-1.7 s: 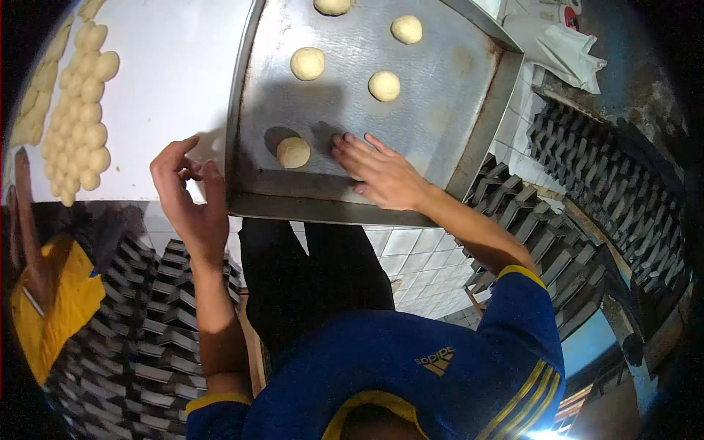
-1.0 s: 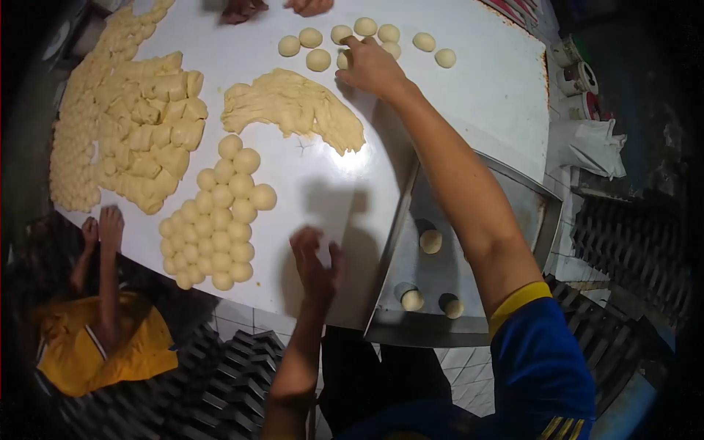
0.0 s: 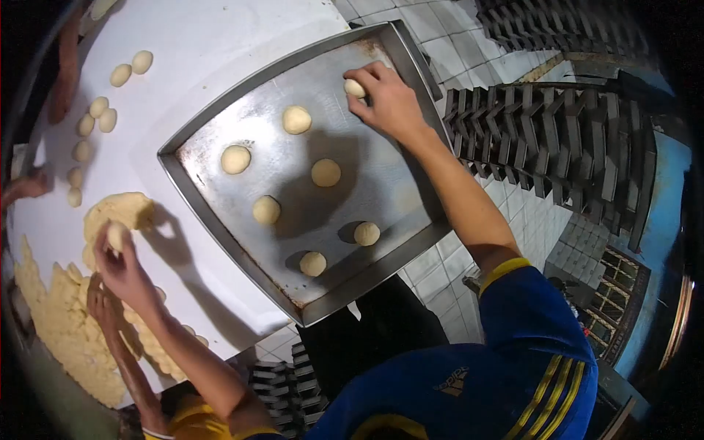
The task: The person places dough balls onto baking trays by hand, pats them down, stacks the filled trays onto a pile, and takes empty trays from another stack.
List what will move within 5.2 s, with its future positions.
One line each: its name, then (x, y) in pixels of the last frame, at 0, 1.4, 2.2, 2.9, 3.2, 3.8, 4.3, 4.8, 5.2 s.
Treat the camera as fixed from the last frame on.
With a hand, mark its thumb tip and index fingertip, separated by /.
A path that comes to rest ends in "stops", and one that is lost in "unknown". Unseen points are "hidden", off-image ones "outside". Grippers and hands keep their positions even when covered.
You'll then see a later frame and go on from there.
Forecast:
metal baking tray: (308, 176) (308, 176) (308, 176) (308, 176) (308, 176) (308, 176) (325, 176) stops
dough ball: (117, 235) (396, 141) hidden hidden hidden (385, 144) stops
dough ball: hidden hidden (159, 90) (131, 104) (152, 100) (410, 193) (411, 195) stops
left hand: (123, 232)/(108, 222) (413, 163)/(408, 125) (224, 292)/(209, 286) (220, 293)/(214, 292) (228, 294)/(222, 292) (238, 291)/(234, 288) (237, 293)/(233, 289) (240, 296)/(234, 291) (302, 312)/(272, 292)
right hand: (352, 98)/(353, 77) (451, 147)/(447, 113) (369, 169)/(365, 125) (123, 125)/(123, 99) (145, 125)/(149, 96) (397, 205)/(415, 180) (450, 177)/(445, 159) (479, 187)/(486, 169) (462, 209)/(456, 188)

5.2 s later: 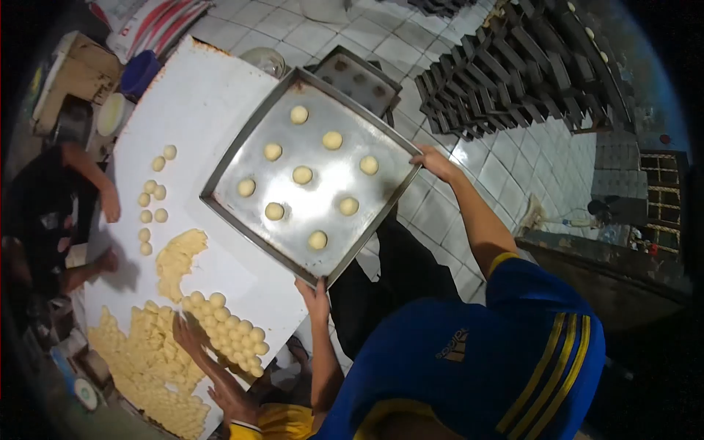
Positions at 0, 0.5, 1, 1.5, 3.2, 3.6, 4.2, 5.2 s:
metal baking tray: (306, 176) (470, 96) (617, 58) (602, 49) hidden hidden (597, 31) (597, 31)
stained metal baking tray: hidden hidden hidden hidden hidden outside (311, 178) (306, 177)
dough ball: (299, 114) (460, 4) (622, 36) (606, 33) hidden hidden hidden hidden
dough ball: (332, 141) (503, 61) (630, 61) (616, 55) hidden hidden hidden hidden
dough ball: (368, 165) (543, 122) (637, 89) (624, 78) hidden hidden hidden hidden
left hand: (320, 276)/(296, 268) (408, 276)/(365, 254) (628, 87)/(614, 48) (627, 72)/(603, 41) unknown
right hand: (408, 158)/(403, 146) (600, 151)/(591, 113) (659, 117)/(650, 109) (645, 106)/(634, 100) unknown

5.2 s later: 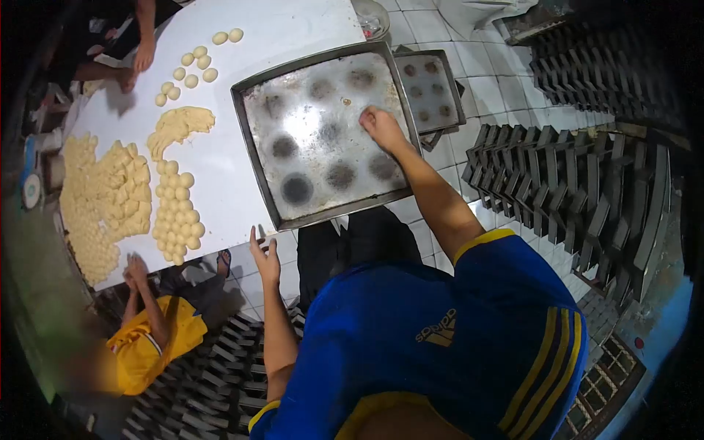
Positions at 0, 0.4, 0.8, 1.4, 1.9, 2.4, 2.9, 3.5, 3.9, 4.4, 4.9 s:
dough ball: hidden hidden hidden hidden hidden hidden (209, 75) (209, 75) (209, 76) (195, 87) (271, 108)
left hand: (274, 239)/(253, 225) (269, 261)/(252, 251) (270, 255)/(255, 243) (270, 273)/(254, 262) (272, 277)/(257, 268) (275, 283)/(262, 274) (273, 275)/(262, 265) (199, 242)/(190, 235) (229, 199)/(223, 190) (247, 201)/(236, 191) (246, 200)/(236, 190)
right hand: (360, 122)/(364, 116) (347, 107)/(348, 102) (363, 117)/(358, 113) (342, 111)/(342, 106) (340, 108)/(341, 104) (459, 56)/(457, 61) (452, 204)/(453, 200) (259, 127)/(262, 119) (201, 90)/(207, 68) (188, 95)/(192, 81) (267, 119)/(265, 99)

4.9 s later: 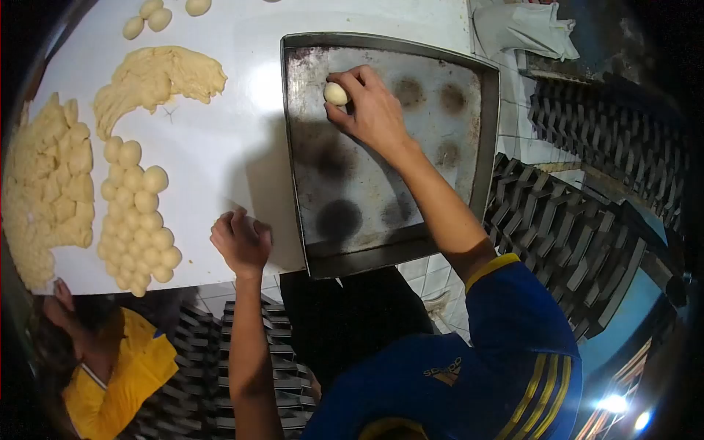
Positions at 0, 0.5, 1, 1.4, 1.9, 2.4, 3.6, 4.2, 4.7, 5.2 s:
dough ball: (198, 5) (198, 5) (198, 5) (204, 1) (303, 118) (342, 164) hidden hidden (338, 164) (338, 164)
dough ball: outside outside outside outside (410, 93) (409, 154) (402, 158) stops
dough ball: hidden hidden hidden hidden hidden hidden hidden outside outside (206, 11)
dough ball: hidden hidden hidden hidden hidden hidden hidden outside outside (344, 118)
left hand: (256, 224)/(242, 209) (254, 223)/(242, 208) (213, 108)/(197, 83) (207, 8)/outside (304, 134)/(315, 101) (352, 185)/(358, 150) (358, 178)/(355, 140) (368, 179)/(351, 132) outside (221, 37)/(218, 8)
right hand: (330, 112)/(335, 79) (364, 56)/(342, 43) (306, 8)/outside outside (415, 109)/(415, 81) (408, 176)/(416, 140) (387, 181)/(390, 137) (431, 132)/(406, 110) outside outside

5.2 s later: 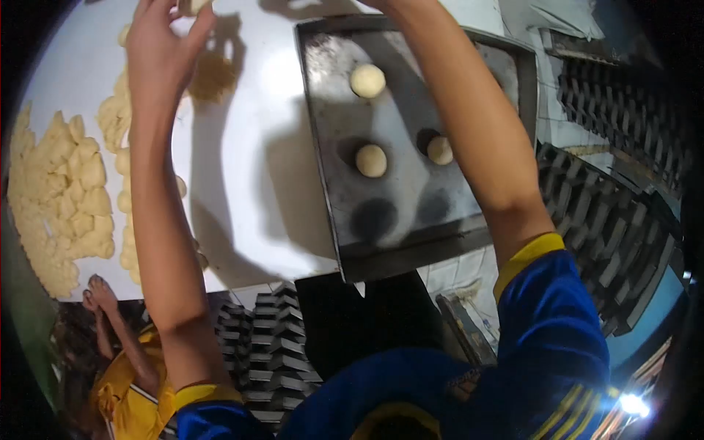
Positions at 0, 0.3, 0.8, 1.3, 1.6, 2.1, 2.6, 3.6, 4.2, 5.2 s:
dough ball: (196, 5) (386, 237) (387, 226) (378, 224) stops
dough ball: (376, 112) (441, 208) (443, 214) (438, 213) stops
dough ball: hidden hidden hidden hidden hidden outside outside (505, 88) (472, 67) (445, 73)
dough ball: hidden hidden hidden hidden hidden outside outside (516, 168) (514, 106) (491, 82)
left hand: (220, 31)/outside (379, 251)/(393, 222) (393, 244)/(400, 210) (401, 242)/(398, 204) (402, 255)/(397, 216) (328, 205)/(299, 150) outside (498, 90)/(523, 90) (478, 84)/(493, 63) (481, 95)/(482, 53)
right hand: outside (449, 219)/(443, 194) (447, 233)/(436, 215) (446, 236)/(424, 208) (448, 242)/(428, 219) (440, 153)/(421, 120) outside (508, 179)/(519, 160) (516, 118)/(524, 100) (512, 87)/(510, 61)

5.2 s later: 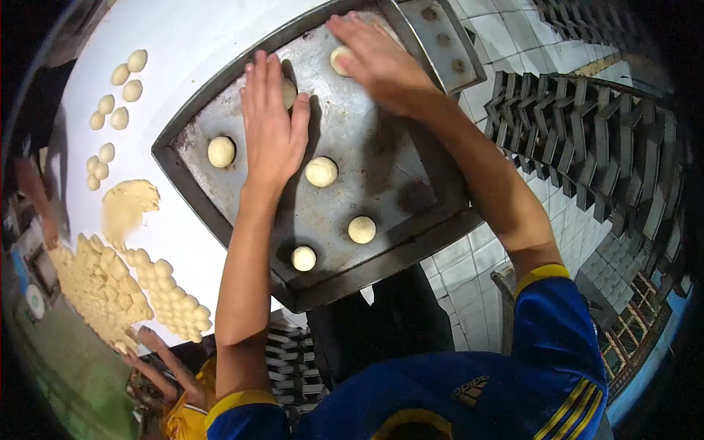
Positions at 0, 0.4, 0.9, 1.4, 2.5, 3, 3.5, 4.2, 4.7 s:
dough ball: hidden hidden hidden (87, 151) (208, 122) (393, 142) (399, 150) (410, 167) (378, 130)
dough ball: hidden hidden hidden (94, 125) (322, 190) (430, 209) (433, 212) (437, 216) (418, 190)
left hand: (309, 98)/(277, 57) (261, 149)/(229, 104) (263, 214)/(244, 180) (124, 241)/(102, 226) (217, 133)/(226, 88) (372, 146)/(410, 136) (391, 160)/(421, 127) (386, 174)/(414, 110) (291, 292)/(258, 267)
right hand: (339, 61)/(334, 27) (394, 149)/(401, 128) (490, 240)/(483, 241) (453, 287)/(456, 289) (316, 201)/(333, 165) (415, 209)/(435, 195) (399, 189)/(442, 173) (478, 218)/(482, 192) (470, 188)/(475, 165)

